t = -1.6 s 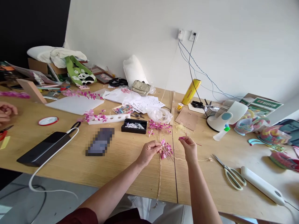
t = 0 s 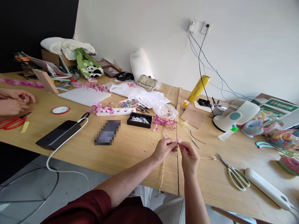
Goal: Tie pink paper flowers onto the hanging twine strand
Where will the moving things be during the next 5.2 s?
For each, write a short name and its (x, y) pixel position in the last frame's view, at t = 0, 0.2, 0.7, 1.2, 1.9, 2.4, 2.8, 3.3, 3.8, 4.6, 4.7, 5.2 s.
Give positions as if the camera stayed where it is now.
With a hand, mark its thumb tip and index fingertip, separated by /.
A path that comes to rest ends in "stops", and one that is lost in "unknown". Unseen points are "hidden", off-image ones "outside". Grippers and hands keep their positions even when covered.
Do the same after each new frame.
left hand: (178, 143)/(180, 144) (179, 143)/(181, 146) (180, 146)/(182, 146) (179, 145)/(180, 147) (177, 146)/(178, 148) (177, 145)/(178, 147) (177, 146)/(178, 148) (175, 143)/(175, 145) (181, 153)/(182, 156) (180, 152)/(181, 156) (182, 154)/(183, 157) (177, 148)/(177, 153)
right hand: (181, 146)/(180, 146) (181, 146)/(181, 146) (181, 146)/(181, 147) (180, 147)/(180, 147) (180, 146)/(178, 147) (179, 148)/(179, 148) (179, 147)/(178, 148) (176, 150)/(175, 149) (184, 146)/(183, 151) (184, 147)/(185, 152) (187, 144)/(188, 149) (180, 151)/(180, 156)

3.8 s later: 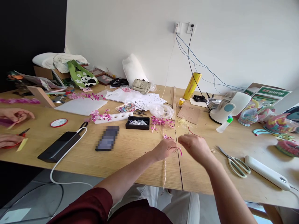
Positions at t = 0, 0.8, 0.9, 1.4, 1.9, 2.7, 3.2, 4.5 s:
left hand: (179, 148)/(180, 151) (178, 148)/(179, 152) (180, 150)/(181, 152) (175, 145)/(176, 149) (173, 142)/(174, 146) (175, 148)/(176, 152) (168, 141)/(169, 143) (170, 145)/(169, 146)
right hand: (181, 142)/(181, 146) (181, 142)/(183, 147) (184, 139)/(185, 144) (179, 147)/(179, 151) (175, 151)/(175, 155) (182, 150)/(182, 155) (173, 150)/(172, 154) (184, 160)/(184, 163)

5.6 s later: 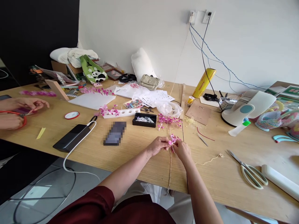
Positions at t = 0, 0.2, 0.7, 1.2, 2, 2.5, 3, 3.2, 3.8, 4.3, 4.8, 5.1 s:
small pink paper flower: hidden hidden (188, 138) (189, 139) (184, 140) (192, 134) (177, 135) (188, 138) (188, 145) (178, 140) hidden hidden
left hand: (171, 145)/(169, 146) (171, 145)/(170, 146) (171, 144)/(170, 145) (170, 142)/(169, 142) (169, 139)/(167, 139) (168, 137)/(168, 137) (168, 136)/(167, 137) (168, 137)/(167, 137) (172, 135)/(172, 135) (177, 135)/(177, 137) (178, 139)/(179, 139) (178, 140)/(179, 140)
right hand: (174, 144)/(175, 147) (177, 142)/(178, 147) (188, 137)/(188, 140) (190, 138)/(190, 139) (186, 141)/(186, 141) (190, 135)/(191, 135) (176, 137)/(176, 138) (186, 140)/(189, 133) (189, 146)/(189, 141) (180, 145)/(177, 144) (181, 145)/(177, 145) (178, 145)/(175, 145)

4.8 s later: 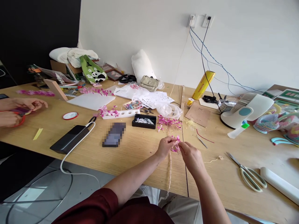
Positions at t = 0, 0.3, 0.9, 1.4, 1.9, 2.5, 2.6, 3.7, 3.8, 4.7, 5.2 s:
left hand: (178, 141)/(179, 142) (178, 142)/(179, 142) (178, 142)/(179, 144) (181, 144)/(182, 145) (182, 146)/(183, 147) (182, 146)/(182, 149) (182, 146)/(182, 147) (181, 147)/(182, 149) (181, 145)/(181, 147) (179, 144)/(179, 146) (180, 143)/(179, 144)
right hand: (181, 147)/(177, 147) (178, 148)/(175, 148) (181, 146)/(181, 147) (184, 146)/(183, 146) (184, 147)/(183, 147) (183, 146)/(183, 147) (181, 147)/(183, 146) (181, 146)/(182, 145) (180, 147)/(182, 145) (177, 149)/(177, 150) (176, 149)/(175, 149)

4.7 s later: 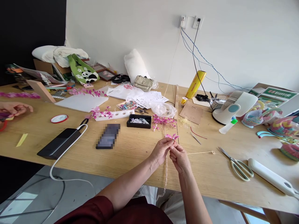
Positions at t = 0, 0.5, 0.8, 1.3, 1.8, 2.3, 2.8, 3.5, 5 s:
right hand: (171, 146)/(172, 147) (171, 146)/(170, 147) (171, 147)/(172, 148) (172, 146)/(171, 148) (173, 147)/(171, 148) (174, 150)/(173, 150) (183, 148)/(182, 152) (179, 147)/(178, 145) (178, 146)/(178, 144)

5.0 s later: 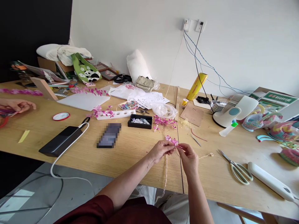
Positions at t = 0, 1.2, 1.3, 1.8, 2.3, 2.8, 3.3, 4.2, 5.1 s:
left hand: (175, 146)/(175, 148) (180, 152)/(181, 155) (183, 156)/(185, 159) (173, 141)/(174, 144) (174, 141)/(174, 143) (181, 154)/(182, 156) (179, 152)/(179, 155) (171, 144)/(171, 147) (175, 162)/(175, 164)
right hand: (178, 148)/(179, 145) (180, 146)/(182, 152) (183, 142)/(184, 147) (175, 153)/(175, 158) (181, 148)/(182, 153) (186, 143)/(187, 148) (183, 150)/(184, 156) (178, 156)/(179, 161) (175, 138)/(171, 139)

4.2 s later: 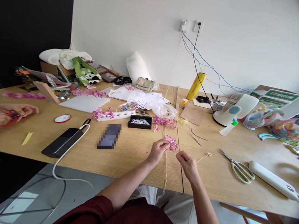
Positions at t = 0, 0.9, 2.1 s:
left hand: (170, 144)/(170, 147) (174, 162)/(174, 164) (170, 148)/(172, 149)
right hand: (177, 155)/(178, 161) (175, 138)/(171, 139) (187, 133)/(186, 132)

